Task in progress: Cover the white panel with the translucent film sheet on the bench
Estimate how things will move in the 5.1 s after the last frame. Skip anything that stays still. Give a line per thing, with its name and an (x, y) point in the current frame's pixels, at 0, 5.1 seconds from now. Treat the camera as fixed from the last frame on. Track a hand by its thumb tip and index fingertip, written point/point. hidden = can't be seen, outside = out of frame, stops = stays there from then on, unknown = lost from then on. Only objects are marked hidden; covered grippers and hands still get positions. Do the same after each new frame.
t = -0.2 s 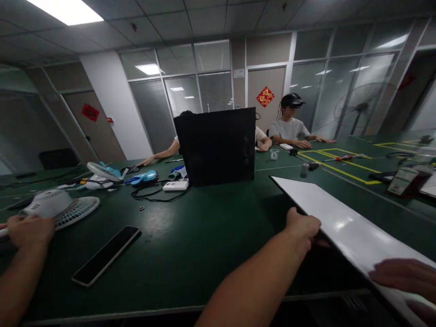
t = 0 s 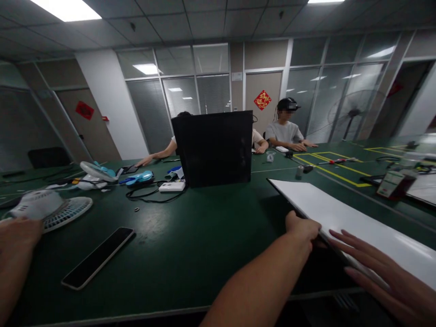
white panel with black rim: (347, 227) (229, 236)
left hand: (326, 229)/(305, 213) (217, 277)/(211, 244)
right hand: (350, 274)/(333, 243) (306, 270)/(292, 253)

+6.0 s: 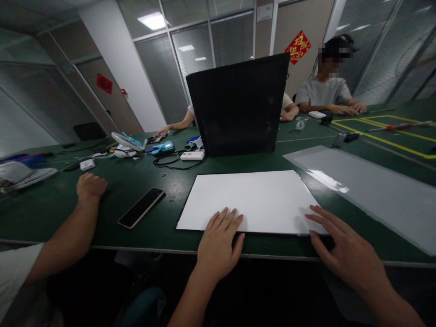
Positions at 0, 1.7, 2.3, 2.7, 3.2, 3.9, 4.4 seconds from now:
translucent film sheet: (364, 191) (286, 196) (249, 202) (252, 199) stops
left hand: (241, 235)/(245, 218) (241, 235)/(242, 219) (238, 231)/(241, 227) (192, 234)/(188, 218) (182, 239)/(187, 221) stops
right hand: (313, 233)/(308, 217) (344, 234)/(331, 221) (314, 231)/(303, 225) (315, 231)/(304, 224) (313, 234)/(308, 227) (329, 237)/(328, 215) (329, 238)/(322, 216)

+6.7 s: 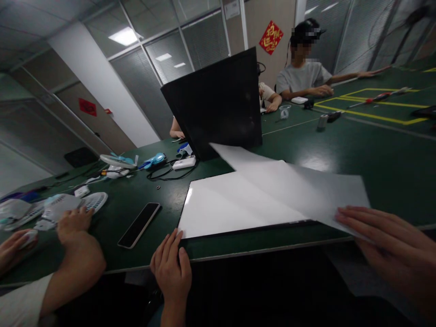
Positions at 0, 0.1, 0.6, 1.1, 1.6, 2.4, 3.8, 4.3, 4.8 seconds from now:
translucent film sheet: (293, 186) (262, 193) (243, 205) (244, 198) stops
right hand: (349, 234)/(331, 219) (340, 233)/(323, 221) (323, 229)/(310, 213) (316, 228)/(307, 206) (317, 226)/(308, 206) (317, 228)/(305, 206) (309, 209)/(310, 189) (309, 212)/(311, 191) (308, 212)/(306, 193)

